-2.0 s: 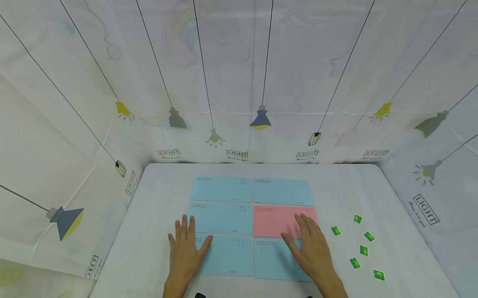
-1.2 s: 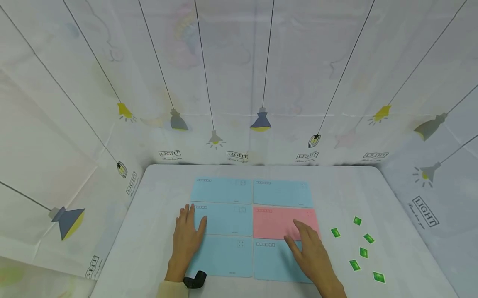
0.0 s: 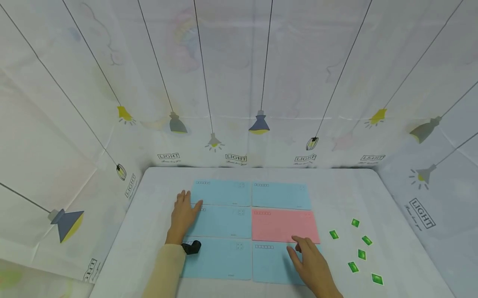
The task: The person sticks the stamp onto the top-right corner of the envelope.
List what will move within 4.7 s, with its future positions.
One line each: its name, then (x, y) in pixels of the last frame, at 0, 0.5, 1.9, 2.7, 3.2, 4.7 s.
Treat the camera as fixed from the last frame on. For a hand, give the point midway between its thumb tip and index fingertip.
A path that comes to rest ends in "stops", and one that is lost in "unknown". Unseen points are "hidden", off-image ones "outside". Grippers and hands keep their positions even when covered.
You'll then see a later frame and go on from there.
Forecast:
right hand: (294, 241) (294, 245) (324, 237) (338, 228) stops

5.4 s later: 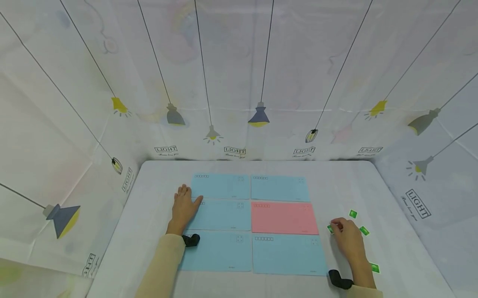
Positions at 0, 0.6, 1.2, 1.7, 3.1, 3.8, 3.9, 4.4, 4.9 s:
green postage stamp: (331, 228) (332, 230) (332, 231) (329, 227) (329, 222) (328, 215) (325, 214) (306, 203) (288, 194)
right hand: (337, 223) (337, 224) (335, 225) (331, 227) (336, 220) (333, 213) (331, 212) (312, 200) (294, 191)

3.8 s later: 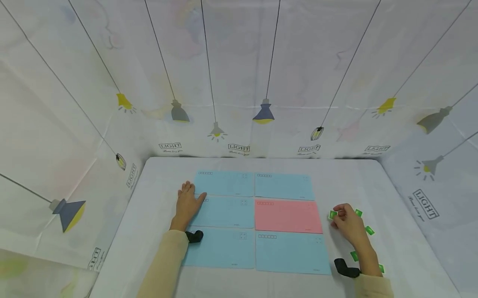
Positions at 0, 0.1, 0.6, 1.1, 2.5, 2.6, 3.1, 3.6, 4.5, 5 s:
green postage stamp: (333, 214) (330, 214) (311, 202) (293, 192) (247, 172) (244, 172) (239, 175) stops
right hand: (338, 212) (336, 211) (317, 199) (299, 190) (254, 169) (252, 169) (247, 171) (246, 171) (244, 175) (243, 175)

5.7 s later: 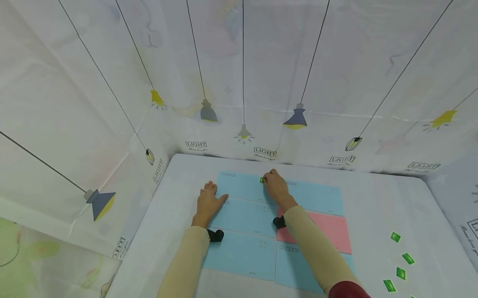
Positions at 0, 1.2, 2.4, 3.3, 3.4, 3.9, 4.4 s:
left hand: (227, 189) (227, 189) (227, 189) (228, 190) (227, 189) (223, 197) (220, 216)
right hand: (269, 178) (273, 177) (318, 193) (377, 209) (381, 212) (409, 221) (408, 232)

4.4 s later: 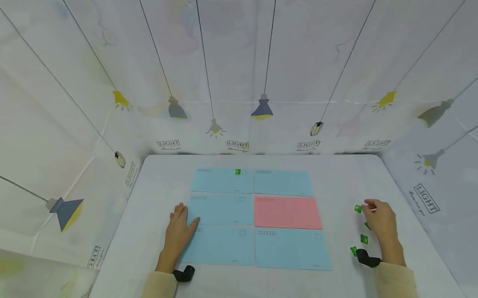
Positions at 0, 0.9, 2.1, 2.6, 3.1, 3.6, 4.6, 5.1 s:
green postage stamp: (358, 209) (357, 207) (357, 208) (359, 207) (359, 207) (353, 200) (340, 198) (341, 198)
right hand: (367, 204) (363, 207) (362, 207) (364, 204) (362, 206) (356, 198) (347, 196) (348, 194)

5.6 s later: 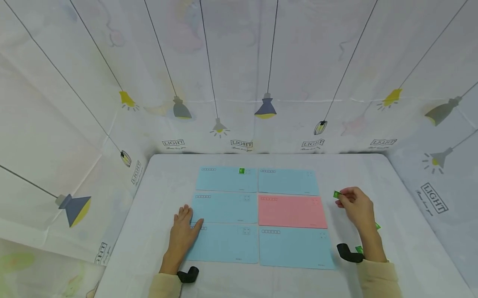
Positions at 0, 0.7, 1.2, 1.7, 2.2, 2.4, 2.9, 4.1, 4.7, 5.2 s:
green postage stamp: (337, 195) (307, 184) (281, 188) (261, 190) (244, 194) (243, 194) (239, 198) stops
right hand: (344, 192) (315, 182) (288, 186) (268, 188) (253, 192) stops

